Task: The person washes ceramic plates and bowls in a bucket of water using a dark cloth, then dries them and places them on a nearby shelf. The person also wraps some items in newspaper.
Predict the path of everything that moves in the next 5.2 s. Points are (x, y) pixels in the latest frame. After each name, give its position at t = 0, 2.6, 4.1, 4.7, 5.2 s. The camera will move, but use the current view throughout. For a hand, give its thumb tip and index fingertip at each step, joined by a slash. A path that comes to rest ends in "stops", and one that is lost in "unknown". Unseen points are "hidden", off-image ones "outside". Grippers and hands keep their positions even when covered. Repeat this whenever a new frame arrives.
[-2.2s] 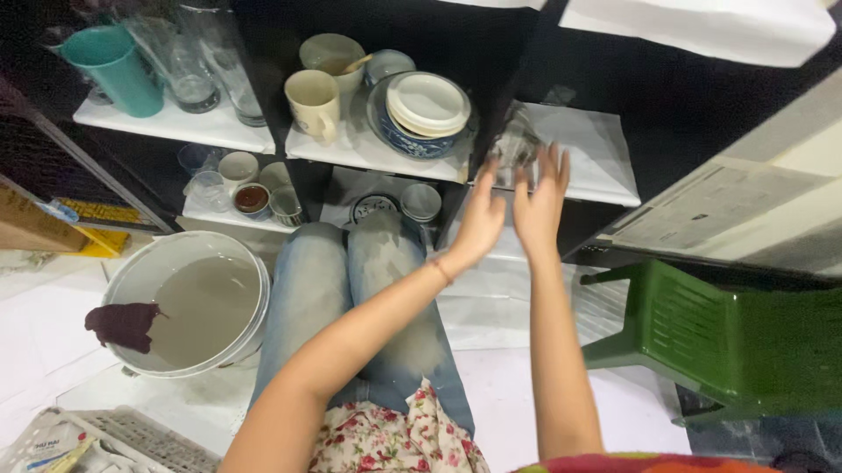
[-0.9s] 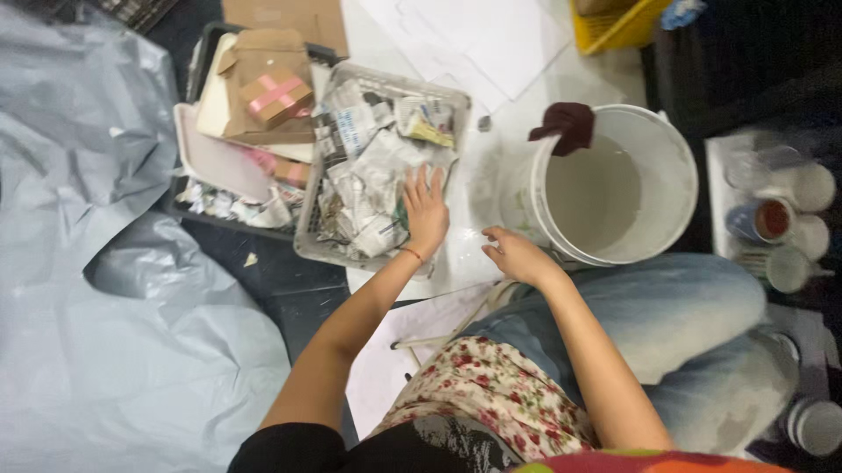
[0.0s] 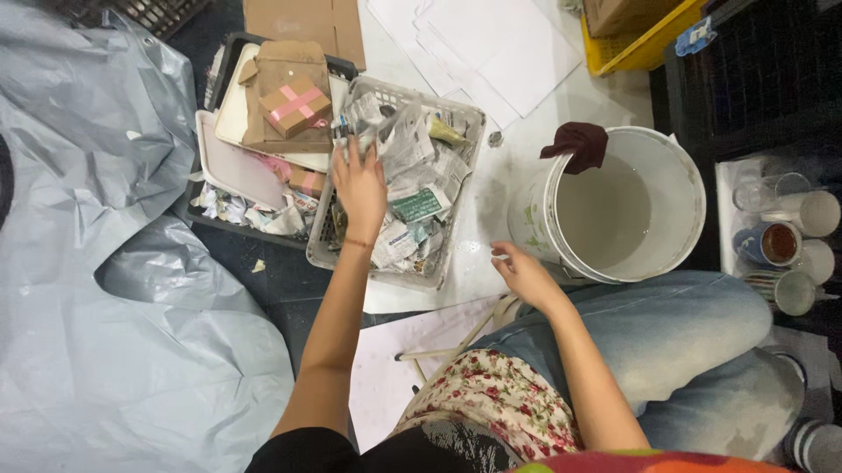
newspaper sheet with blue headline: (399, 145) (817, 465) (802, 432) (801, 418) outside
small white round dish: hidden hidden outside (789, 465) hidden
left hand: (379, 165)/(375, 153) outside (694, 372)/(701, 372) (716, 379)/(717, 382) outside
right hand: (495, 263)/(494, 248) outside outside outside/(765, 468) outside

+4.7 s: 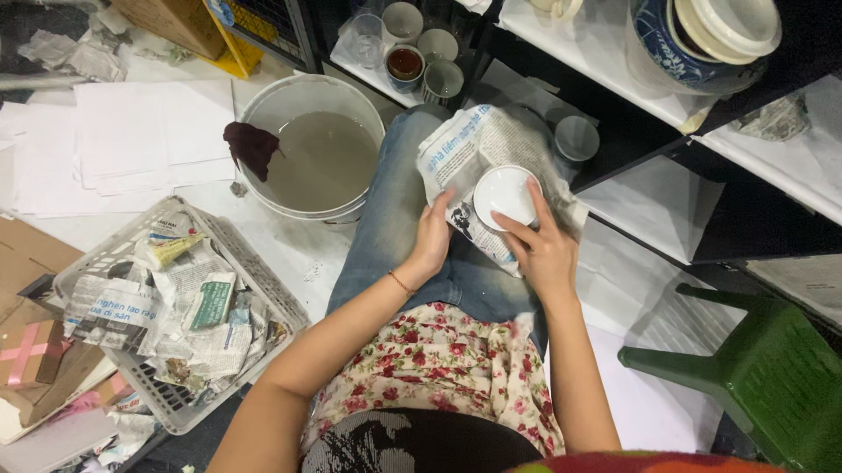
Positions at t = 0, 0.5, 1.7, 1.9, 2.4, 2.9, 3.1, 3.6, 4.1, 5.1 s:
newspaper sheet with blue headline: (497, 160) (546, 186) (515, 189) (526, 180) (518, 177) (515, 181) (522, 170) (526, 172) (512, 185) (799, 54)
left hand: (451, 193)/(463, 191) (519, 230)/(521, 193) (491, 214)/(512, 205) (496, 223)/(518, 206) (496, 218)/(497, 200) (487, 202)/(474, 201) (491, 183)/(489, 180) (510, 202)/(526, 188) (506, 191)/(516, 162) (786, 90)/(772, 61)
right hand: (503, 235)/(497, 217) (583, 233)/(596, 220) (533, 258)/(530, 223) (529, 220)/(535, 211) (511, 189)/(539, 177) (517, 187)/(536, 162) (521, 183)/(545, 151) (534, 186)/(547, 149) (517, 205)/(520, 178) (770, 82)/(835, 48)

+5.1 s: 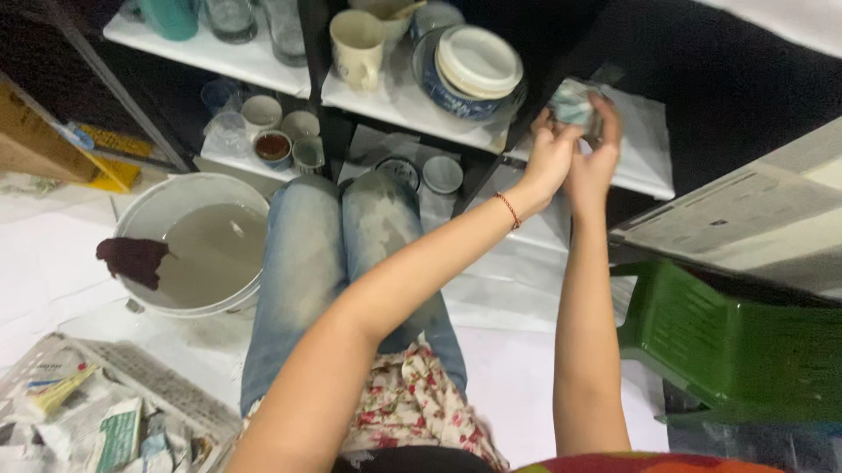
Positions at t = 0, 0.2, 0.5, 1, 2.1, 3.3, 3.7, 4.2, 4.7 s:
newspaper sheet with blue headline: (574, 108) (553, 116) (545, 111) hidden hidden hidden hidden hidden hidden
crumpled gray newspaper sheet: hidden hidden hidden hidden outside outside outside outside (0, 418)
left hand: (578, 134)/(563, 111) (566, 151)/(539, 110) (570, 145)/(554, 103) (543, 295)/(564, 257) (156, 435)/(125, 438) outside outside outside (121, 445)/(56, 441)
right hand: (559, 134)/(590, 103) (542, 121)/(559, 94) (548, 124)/(553, 99) (547, 257)/(546, 230) (169, 392)/(171, 382) (183, 433)/(181, 431) (171, 431)/(172, 426) (103, 458)/(98, 429) (99, 372)/(101, 354)

